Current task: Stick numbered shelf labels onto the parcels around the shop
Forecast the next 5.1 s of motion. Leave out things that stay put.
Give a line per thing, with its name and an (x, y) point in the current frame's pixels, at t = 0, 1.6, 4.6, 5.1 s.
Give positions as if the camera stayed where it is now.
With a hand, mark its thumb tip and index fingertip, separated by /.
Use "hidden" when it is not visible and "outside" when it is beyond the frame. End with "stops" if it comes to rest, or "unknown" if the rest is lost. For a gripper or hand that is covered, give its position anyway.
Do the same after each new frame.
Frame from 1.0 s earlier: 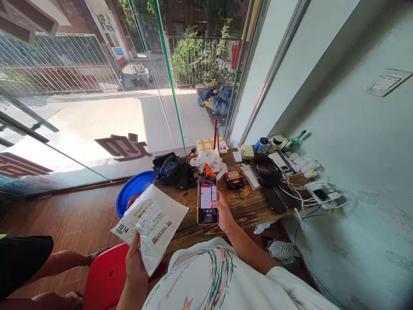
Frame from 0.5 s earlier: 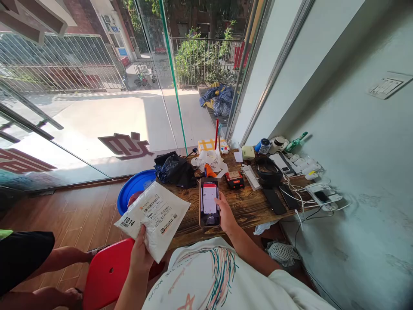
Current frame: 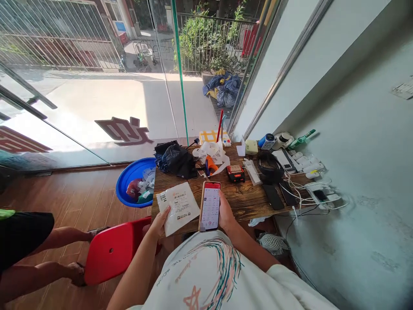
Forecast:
white mailer bag labelled 1014: (179, 208) (162, 203) hidden hidden
smartphone: (210, 207) (181, 223) (220, 216) (220, 216)
long strip of numbered labels: hidden hidden (209, 206) outside
left hand: (172, 206)/(175, 206) (159, 220)/(165, 219) unknown
right hand: (217, 191)/(211, 194) (178, 206)/(173, 211) (225, 176)/(208, 182) (126, 236)/(126, 228)

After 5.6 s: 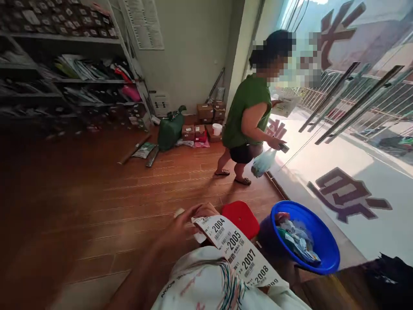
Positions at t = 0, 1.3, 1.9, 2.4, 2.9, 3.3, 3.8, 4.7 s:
long strip of numbered labels: (237, 250) (76, 110) (33, 94) outside outside outside outside outside
label sticker 2004: (217, 227) hidden hidden hidden hidden hidden outside outside
label sticker 2005: (232, 242) hidden hidden hidden hidden hidden outside outside
left hand: (200, 225)/(202, 205) (71, 104)/(76, 106) (33, 90)/(38, 94) outside outside outside outside outside

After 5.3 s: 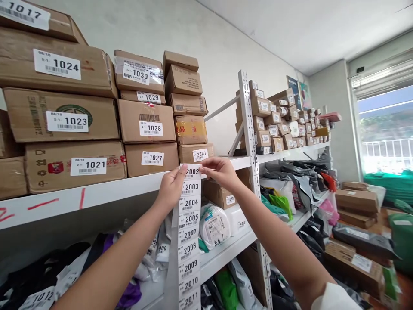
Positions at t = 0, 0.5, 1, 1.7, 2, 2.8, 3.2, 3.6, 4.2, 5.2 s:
long strip of numbered labels: (189, 237) (196, 232) (200, 223) (200, 217) (196, 208) (181, 207) (184, 208) (181, 212) (182, 213) (193, 191)
label sticker 2002: (192, 172) (194, 159) (194, 131) stops
label sticker 2003: (191, 188) (195, 176) (198, 154) (191, 145) (185, 129) (196, 92) (190, 101) stops
label sticker 2004: (190, 204) (195, 192) (200, 169) (194, 159) (192, 141) (183, 139) (180, 142) (179, 146) (179, 145) (188, 80)
label sticker 2005: (189, 220) (196, 208) (200, 183) (195, 174) (191, 156) (181, 155) (180, 159) (179, 163) (179, 162) (186, 133)
left hand: (188, 166)/(193, 175) (195, 156)/(192, 167) (196, 162)/(192, 170) (190, 141)/(186, 147) (192, 127)/(187, 132) (180, 143)/(174, 149) (178, 146)/(174, 149) (176, 150)/(173, 152) (175, 149)/(173, 152) (188, 139)/(186, 140)
right hand: (202, 166)/(200, 163) (199, 156)/(201, 156) (197, 127)/(199, 128) (192, 141)/(194, 140) (190, 125)/(193, 126) (193, 98)/(197, 88) (192, 95)/(193, 96) (186, 98)/(191, 96) (195, 116)/(192, 115) (189, 87)/(189, 89)

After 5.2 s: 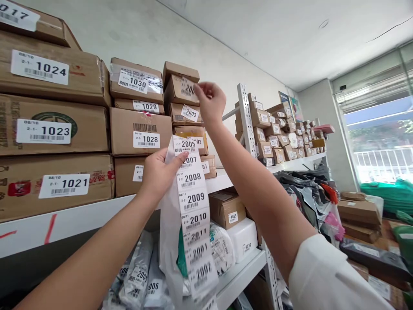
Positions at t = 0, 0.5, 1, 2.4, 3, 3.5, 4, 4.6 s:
long strip of numbered labels: (194, 215) (169, 223) (193, 222) (180, 218) (178, 183) (244, 216) outside outside
label sticker 2005: (186, 145) (167, 154) (184, 142) (185, 133) (273, 181) (329, 208) outside outside
small flat cardboard box: (181, 71) (181, 71) (181, 71) (181, 71) (188, 72) (265, 123) outside outside
left hand: (189, 152)/(185, 152) (166, 164)/(166, 161) (183, 148)/(183, 163) (182, 133)/(171, 154) (181, 78)/(170, 71) unknown
right hand: (190, 96)/(190, 98) (186, 93)/(192, 77) (177, 104)/(178, 96) (195, 129)/(195, 130) (284, 180)/(284, 176) (347, 209)/(341, 206) outside outside

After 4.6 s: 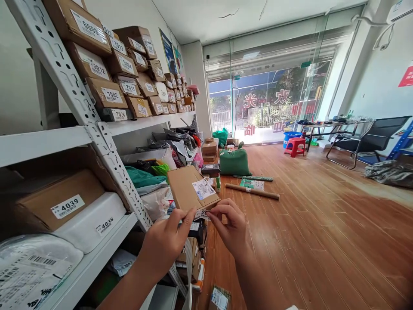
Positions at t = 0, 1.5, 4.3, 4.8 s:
long strip of numbered labels: (188, 263) outside hidden hidden
label sticker 2005: (201, 214) (160, 269) hidden hidden
small flat cardboard box: (192, 189) (171, 227) hidden hidden
left hand: (180, 220)/(195, 208) (129, 266)/(145, 254) unknown
right hand: (211, 214)/(212, 214) (185, 255)/(178, 252) unknown

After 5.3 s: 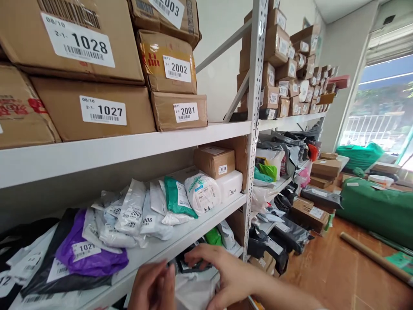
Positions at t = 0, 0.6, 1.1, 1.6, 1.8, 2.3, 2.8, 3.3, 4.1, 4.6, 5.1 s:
long strip of numbered labels: hidden (254, 287) (238, 294) (230, 293) (244, 288) (204, 268) (160, 248) (161, 237) (163, 236) (165, 254) (157, 264)
white plastic mailer bag: (160, 202) (160, 202) (160, 202) (158, 213) (157, 218) (156, 208) (150, 206) (155, 202) (146, 199) (151, 198) (149, 196)
left hand: (169, 262)/(165, 260) (244, 262)/(239, 251) (185, 247)/(188, 246) (162, 213)/(167, 206) (173, 213)/(170, 208) (165, 201)/(172, 199) (156, 208)/(164, 201) (157, 209)/(163, 203) (160, 208)/(168, 208) (165, 202)/(175, 201) (165, 202)/(175, 200)
right hand: outside/(190, 257) (248, 252)/(247, 254) (234, 262)/(234, 266) (228, 249)/(222, 249) (239, 250)/(234, 254) (194, 236)/(188, 241) (157, 224)/(156, 228) (162, 217)/(159, 220) (167, 211)/(163, 213) (171, 213)/(166, 217) (162, 204)/(166, 216)

